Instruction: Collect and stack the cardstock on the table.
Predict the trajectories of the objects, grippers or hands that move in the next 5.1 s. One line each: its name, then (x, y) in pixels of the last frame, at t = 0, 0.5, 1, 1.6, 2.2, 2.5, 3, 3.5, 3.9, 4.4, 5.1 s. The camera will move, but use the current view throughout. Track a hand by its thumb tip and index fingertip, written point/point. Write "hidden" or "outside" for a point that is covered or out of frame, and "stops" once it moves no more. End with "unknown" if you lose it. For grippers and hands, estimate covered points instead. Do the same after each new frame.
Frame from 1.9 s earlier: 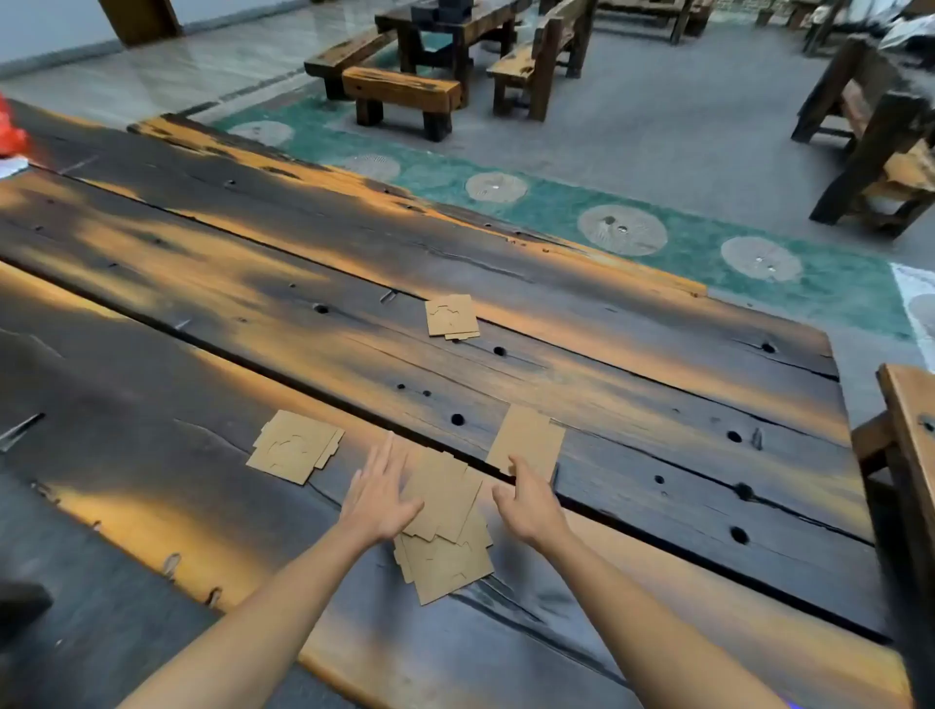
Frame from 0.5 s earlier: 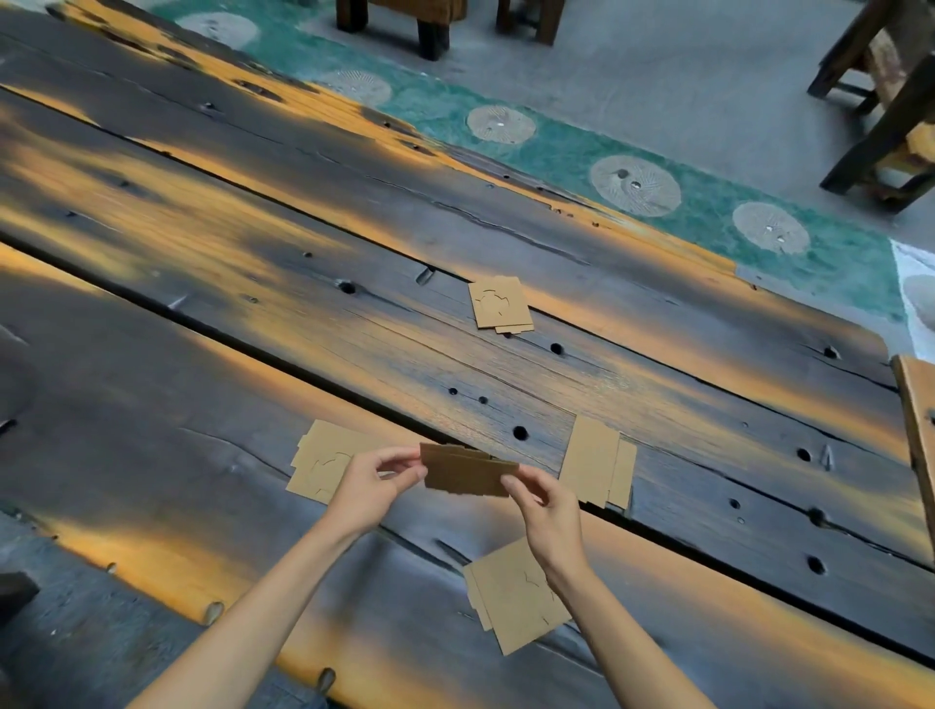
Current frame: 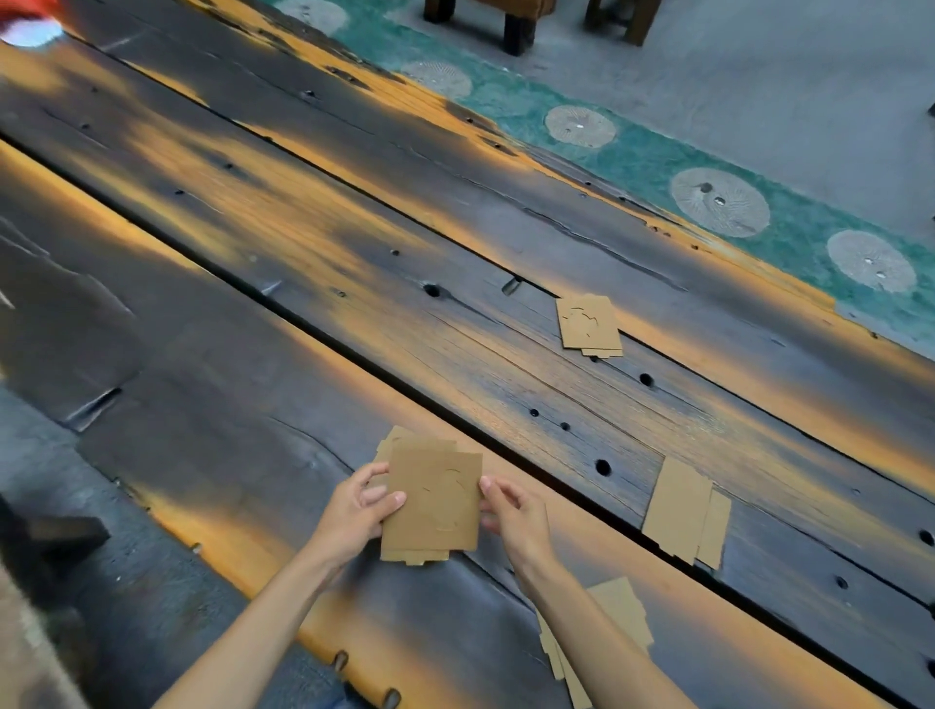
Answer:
brown cardstock stack: (432, 500) (319, 475) (337, 459) (456, 496) (548, 590) (517, 576) (528, 591) (534, 586) (581, 594) (574, 558) (516, 380)
brown cardstock sheets: (402, 436) (414, 473) (442, 488) (506, 535) hidden hidden hidden hidden hidden hidden hidden
brown cardstock sheets: (606, 629) (606, 629) (606, 629) (606, 629) (606, 629) (597, 636) (593, 641) (634, 628) (599, 596) hidden hidden
left hand: (402, 497)/(400, 473) (287, 486)/(292, 466) (308, 463)/(314, 445) (447, 490)/(460, 478) (519, 574)/(523, 553) (486, 574)/(489, 553) (499, 591)/(500, 568) (507, 578)/(510, 557) (560, 590)/(550, 561) (541, 551)/(538, 531) (492, 383)/(490, 371)
right hand: (481, 483)/(473, 485) (393, 514)/(456, 444) (464, 502)/(481, 480) (533, 490)/(542, 472) (623, 551)/(631, 538) (593, 670)/(657, 658) (605, 679)/(663, 672) (674, 665)/(670, 655) (638, 634)/(636, 615) (615, 573)/(622, 570) (605, 357)/(622, 356)

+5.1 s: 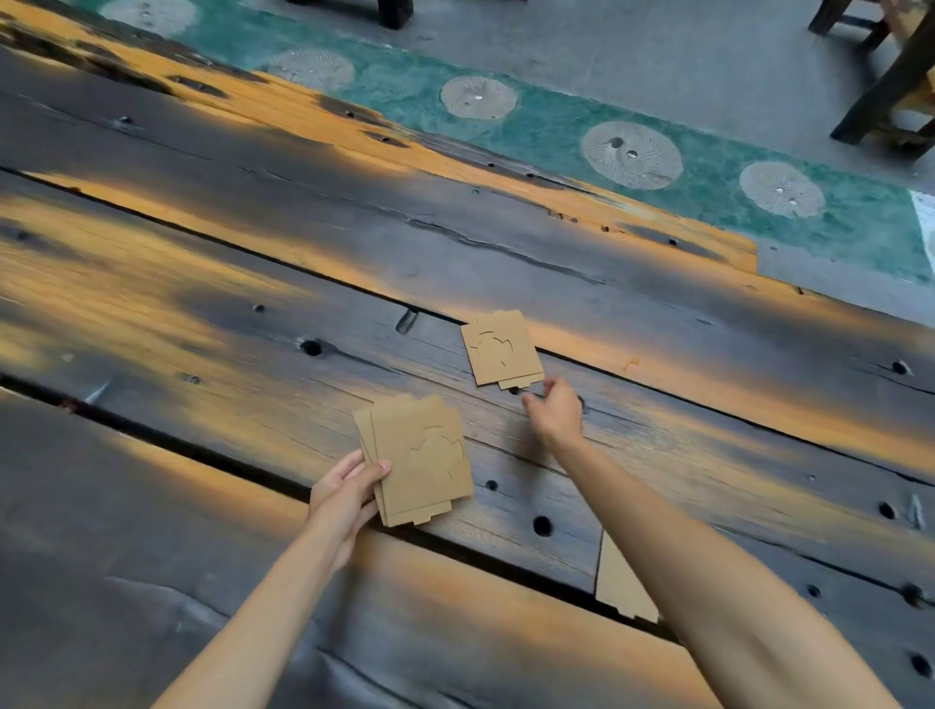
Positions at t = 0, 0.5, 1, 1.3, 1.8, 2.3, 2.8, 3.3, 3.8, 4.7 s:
brown cardstock stack: (416, 459) (403, 443) (397, 484) (428, 536) outside outside (522, 630) (528, 599) (554, 668) outside
brown cardstock sheets: (501, 349) (496, 356) (538, 409) (545, 558) (581, 704) hidden hidden hidden hidden hidden
brown cardstock sheets: (625, 580) (625, 580) (625, 580) (625, 580) (625, 580) (625, 580) (637, 551) (667, 573) (667, 708) hidden
left hand: (388, 470)/(386, 450) (378, 457)/(376, 439) (370, 497)/(369, 474) (405, 536)/(402, 508) (532, 701)/(527, 643) outside/(528, 673) (480, 637)/(485, 608) (492, 600)/(497, 578) (534, 655)/(549, 631) outside
right hand: (524, 394)/(543, 385) (493, 380)/(551, 376) (563, 416)/(567, 407) (585, 513)/(587, 490) (565, 631)/(570, 580) (613, 609)/(615, 589) (619, 573)/(684, 581) (684, 597)/(694, 585) outside outside

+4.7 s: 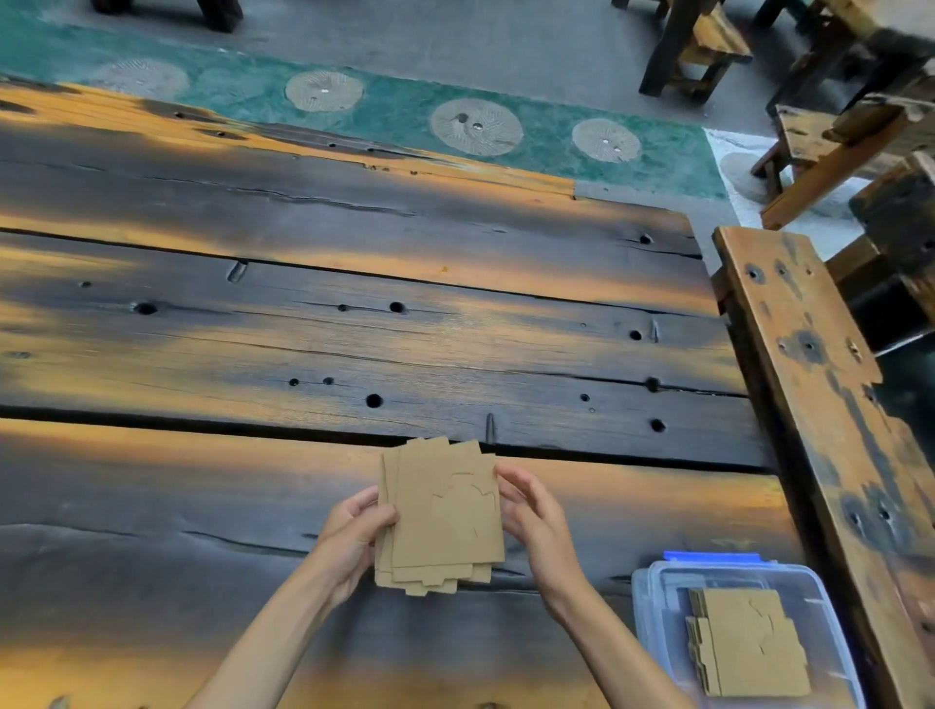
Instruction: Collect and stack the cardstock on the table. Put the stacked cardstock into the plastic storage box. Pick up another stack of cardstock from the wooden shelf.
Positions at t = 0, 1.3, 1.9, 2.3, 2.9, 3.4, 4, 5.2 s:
brown cardstock stack: (440, 515) (726, 630) (763, 644) (758, 650) (775, 677) (775, 677) hidden hidden
left hand: (398, 519)/(416, 497) (687, 631)/(669, 611) (739, 655)/(725, 644) (736, 663)/(708, 657) (723, 688)/(684, 652) outside unknown
right hand: (504, 509)/(490, 476) (753, 612)/(749, 572) (779, 623)/(769, 591) (780, 621)/(777, 598) (751, 620)/(722, 589) outside unknown

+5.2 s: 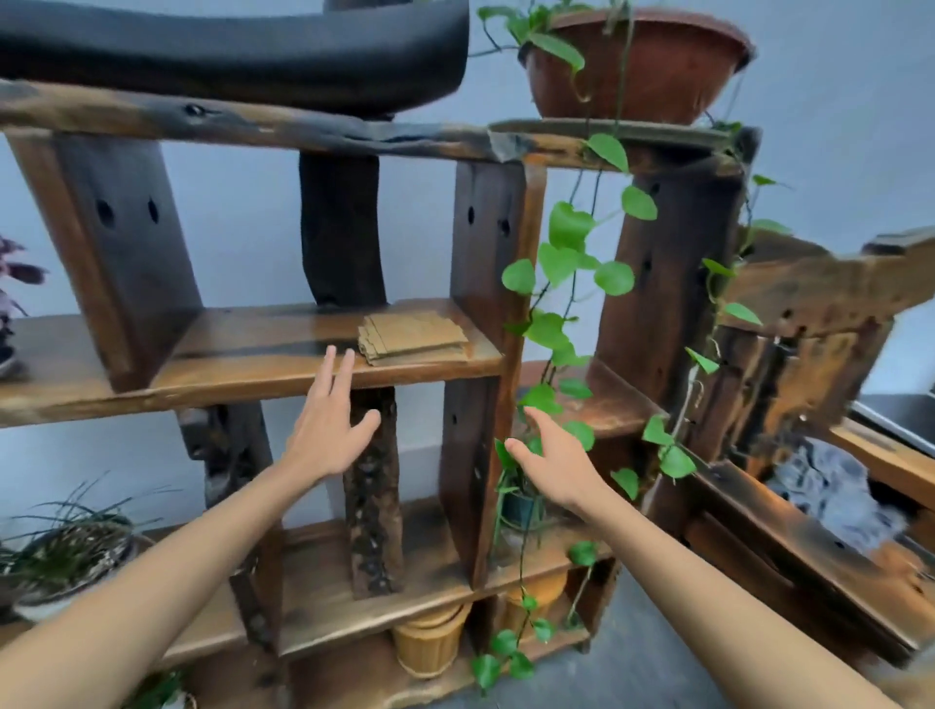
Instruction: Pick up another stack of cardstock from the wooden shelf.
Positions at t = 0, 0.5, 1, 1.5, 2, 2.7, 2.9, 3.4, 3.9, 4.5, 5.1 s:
thick brown cardstock stack: (412, 336) (412, 336) (421, 339) (423, 354) (435, 378) (472, 408) (481, 426) (521, 527) (631, 644) outside hidden
left hand: (376, 409)/(349, 352) (354, 321)/(357, 327) (379, 330)/(372, 339) (389, 365)/(374, 358) (394, 400)/(400, 377) (429, 432)/(414, 379) (440, 447)/(427, 402) (474, 543)/(475, 481) (566, 639)/(587, 576) outside unknown
right hand: (509, 443)/(526, 411) (472, 321)/(465, 341) (464, 337)/(468, 344) (460, 365)/(464, 367) (474, 400)/(469, 389) (519, 431)/(506, 390) (527, 445)/(508, 411) (569, 558)/(561, 516) outside/(686, 659) outside unknown

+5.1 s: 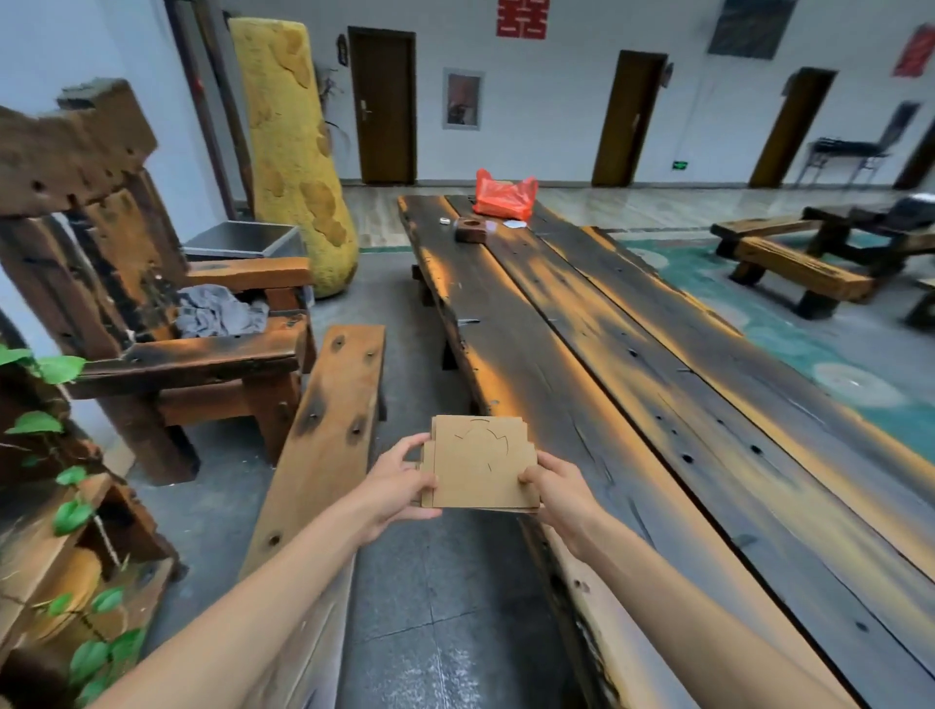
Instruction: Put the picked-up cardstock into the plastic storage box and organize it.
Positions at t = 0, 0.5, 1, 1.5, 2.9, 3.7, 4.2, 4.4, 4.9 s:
thick brown cardstock stack: (479, 463) (642, 555) outside outside outside outside outside outside outside
left hand: (433, 487)/(431, 440) (595, 559)/(595, 509) (737, 678)/(752, 628) outside outside outside outside outside outside
right hand: (527, 480)/(508, 459) (694, 594)/(683, 571) outside outside outside outside outside outside outside

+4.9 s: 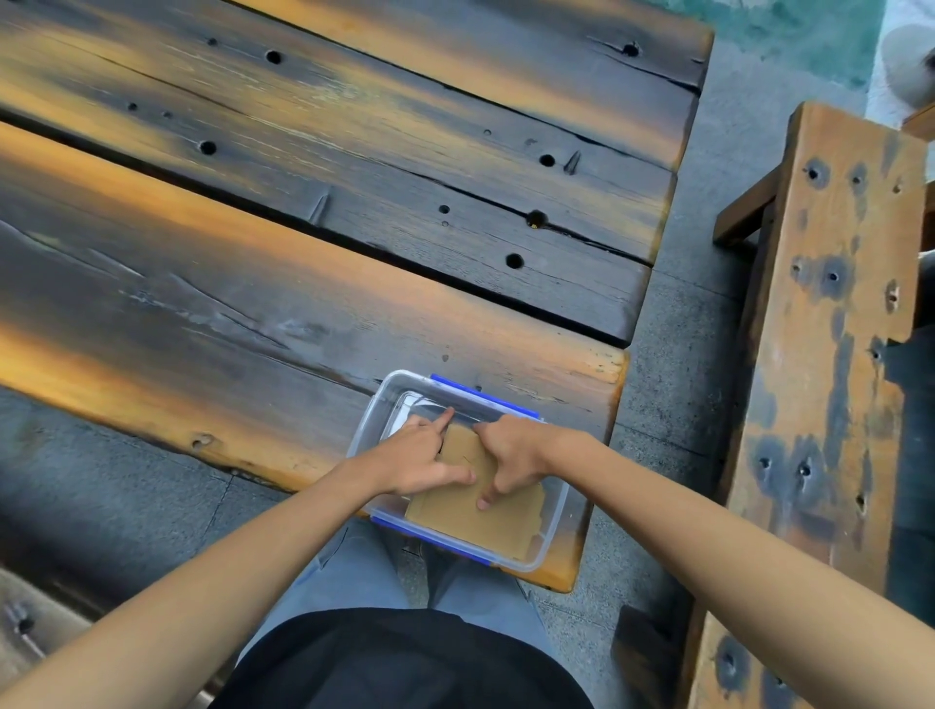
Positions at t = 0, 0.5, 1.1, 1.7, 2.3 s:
left hand: (473, 478)/(444, 453) (471, 481)/(446, 443) (474, 484)/(456, 425) (475, 486)/(452, 407) (473, 447)/(445, 419)
right hand: (476, 504)/(477, 450) (470, 502)/(478, 448) (467, 490)/(470, 447) (491, 449)/(488, 452) (483, 430)/(483, 441)

